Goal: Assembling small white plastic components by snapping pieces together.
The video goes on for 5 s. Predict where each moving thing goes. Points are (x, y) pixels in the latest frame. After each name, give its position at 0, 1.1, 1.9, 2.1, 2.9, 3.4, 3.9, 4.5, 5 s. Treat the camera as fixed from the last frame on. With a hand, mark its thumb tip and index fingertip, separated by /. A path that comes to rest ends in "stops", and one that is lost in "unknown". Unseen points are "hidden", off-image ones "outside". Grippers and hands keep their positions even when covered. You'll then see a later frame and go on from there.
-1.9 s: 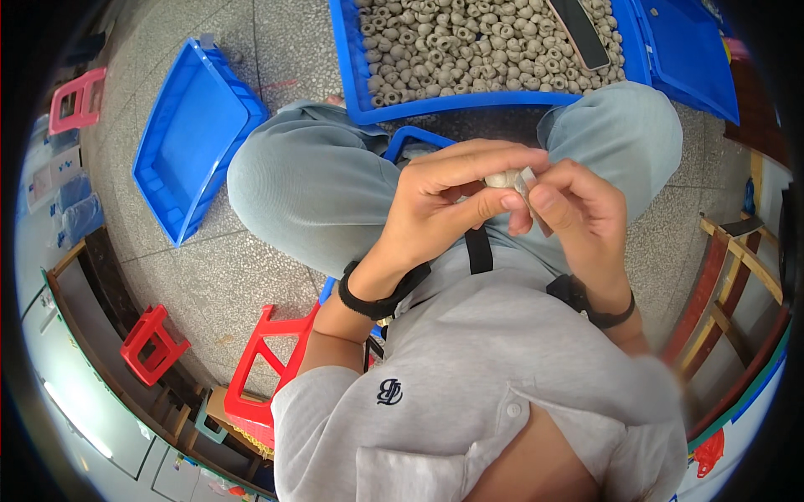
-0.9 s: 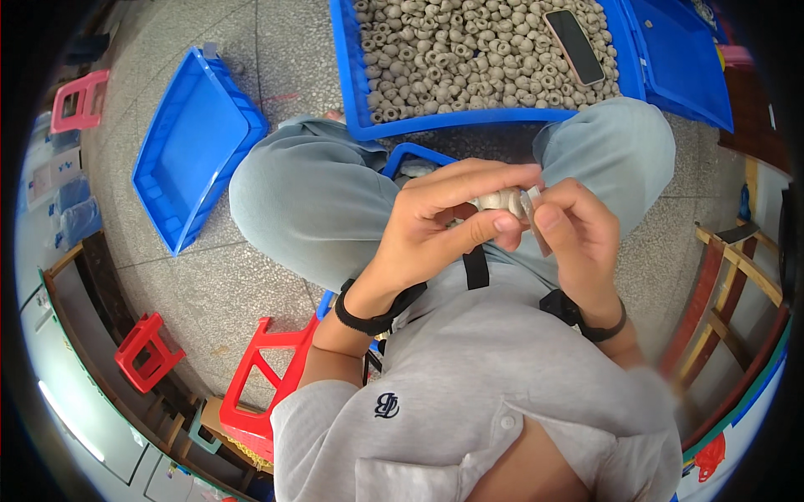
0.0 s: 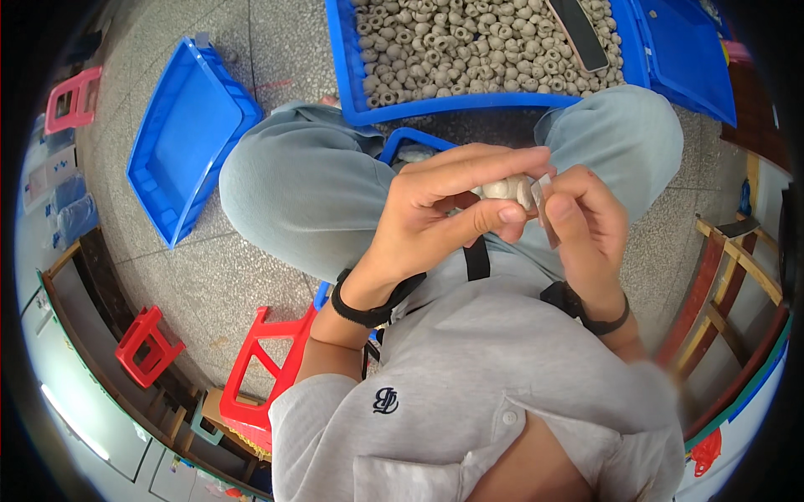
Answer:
small off-white plastic pieces: (507, 191) (509, 195) (510, 197) (508, 200) (508, 210) (509, 207) (505, 203) (502, 201) (511, 175)
thin metal blade: (544, 207) (542, 208) (544, 212) (541, 218) (541, 227) (541, 226) (541, 224) (530, 226) (623, 174)
left hand: (518, 214)/(537, 157) (522, 215)/(534, 158) (524, 227)/(534, 163) (524, 237)/(533, 170) (518, 260)/(541, 185) (519, 251)/(536, 179) (516, 247)/(530, 174) (512, 246)/(525, 173) (511, 179)/(533, 160)
right hand: (561, 203)/(542, 216) (544, 212)/(541, 212) (561, 212)/(542, 225) (551, 220)/(540, 229) (548, 231)/(542, 239) (544, 232)/(540, 235) (544, 229)/(539, 229) (531, 227)/(529, 231) (630, 165)/(605, 182)

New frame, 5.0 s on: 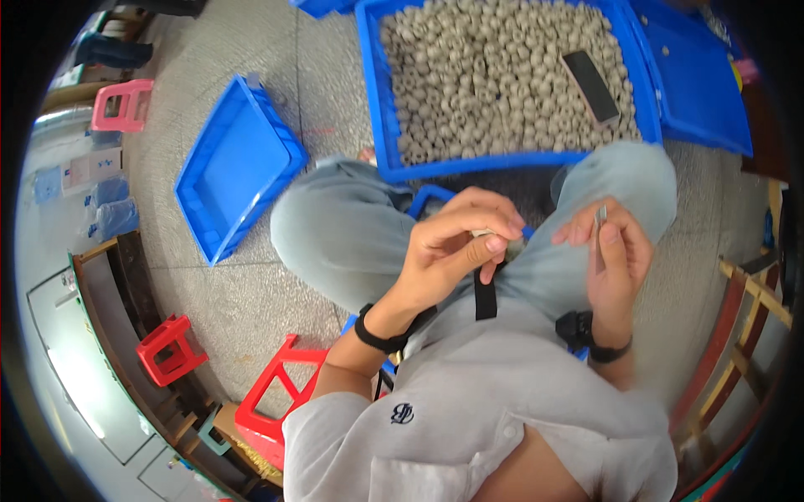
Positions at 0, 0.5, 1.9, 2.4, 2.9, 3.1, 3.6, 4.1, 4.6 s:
small off-white plastic pieces: (498, 240) outside hidden hidden hidden hidden hidden hidden hidden
thin metal blade: (599, 235) (643, 232) (654, 207) hidden hidden hidden hidden hidden hidden
left hand: (498, 243)/(515, 228) (379, 34)/(386, 29) (481, 146)/(462, 112) (479, 152)/(468, 118) (463, 139)/(463, 125) (463, 138)/(462, 127) (463, 129)/(453, 114) (465, 95)/(460, 93) (489, 97)/(492, 94)
right hand: (605, 226)/(584, 242) (655, 222)/(636, 233) (661, 208)/(646, 215) (645, 209)/(634, 216) (637, 200)/(626, 212) (639, 204)/(627, 218) stops

